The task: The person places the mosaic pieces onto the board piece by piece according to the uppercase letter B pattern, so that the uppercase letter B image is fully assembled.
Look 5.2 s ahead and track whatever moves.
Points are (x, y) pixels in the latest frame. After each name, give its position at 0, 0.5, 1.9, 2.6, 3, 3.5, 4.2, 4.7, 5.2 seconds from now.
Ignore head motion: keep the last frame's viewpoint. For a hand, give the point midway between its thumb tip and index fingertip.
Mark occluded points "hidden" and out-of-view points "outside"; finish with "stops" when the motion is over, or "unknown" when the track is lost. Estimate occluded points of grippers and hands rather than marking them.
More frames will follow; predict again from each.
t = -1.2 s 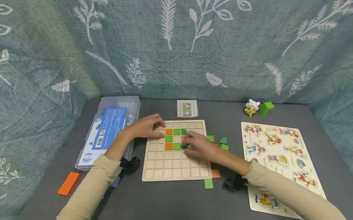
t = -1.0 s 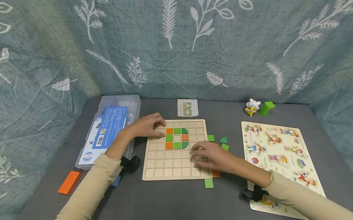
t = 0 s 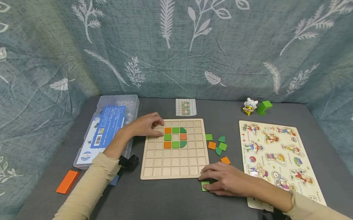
light green square tile: (205, 186) (205, 188) (167, 153) stops
right hand: (199, 188) (199, 189) (160, 153) (159, 154) (168, 158) (206, 168) (209, 173) stops

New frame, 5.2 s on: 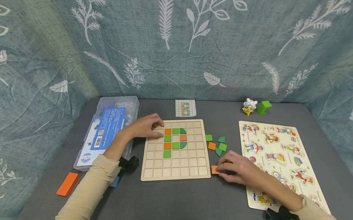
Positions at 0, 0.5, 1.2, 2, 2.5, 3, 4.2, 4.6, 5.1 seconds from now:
salmon orange square tile: (215, 170) (203, 165) (178, 151) (175, 153) stops
right hand: (209, 171) (197, 165) (173, 151) (169, 153) (181, 150) (216, 137) stops

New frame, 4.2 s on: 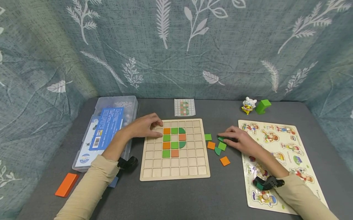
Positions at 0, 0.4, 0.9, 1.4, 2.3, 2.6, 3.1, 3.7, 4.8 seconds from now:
dark green quarter-circle tile: (221, 139) (222, 139) (224, 137) (194, 146) (182, 154) stops
right hand: (213, 137) (213, 137) (214, 136) (186, 144) (173, 153) (173, 154) (190, 148) (217, 153) (214, 165)

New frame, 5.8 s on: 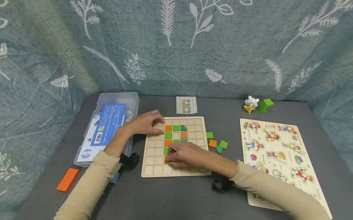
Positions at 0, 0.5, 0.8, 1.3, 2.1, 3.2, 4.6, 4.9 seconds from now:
orange square tile: (213, 143) (213, 143) (213, 143) (213, 143) (212, 143) (204, 152) (176, 168) (176, 168)
right hand: (161, 161) (161, 161) (165, 159) (204, 139) (204, 145) (196, 153) (172, 163) (194, 132)

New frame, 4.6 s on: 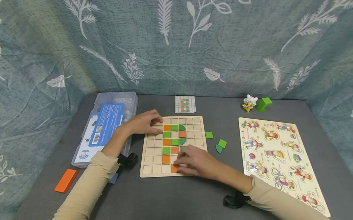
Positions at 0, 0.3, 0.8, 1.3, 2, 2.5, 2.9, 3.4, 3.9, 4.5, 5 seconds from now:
light green square tile: (209, 135) (209, 135) (209, 135) (209, 135) (209, 131) (171, 169) (165, 168) stops
right hand: (171, 163) (192, 132) (202, 133) (202, 136) (201, 134) (167, 169) (159, 170) (159, 171) (162, 169) (214, 145) (217, 145)

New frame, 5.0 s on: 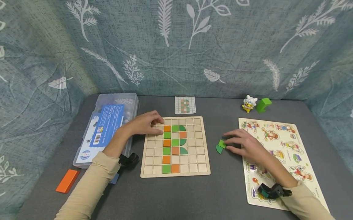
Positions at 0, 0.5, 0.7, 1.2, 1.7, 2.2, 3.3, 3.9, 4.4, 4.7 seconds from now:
light green square tile: (222, 144) (222, 144) (222, 144) (222, 144) (195, 159) (183, 159) stops
right hand: (217, 145) (217, 147) (217, 147) (216, 146) (188, 158) (175, 160) (209, 150) stops

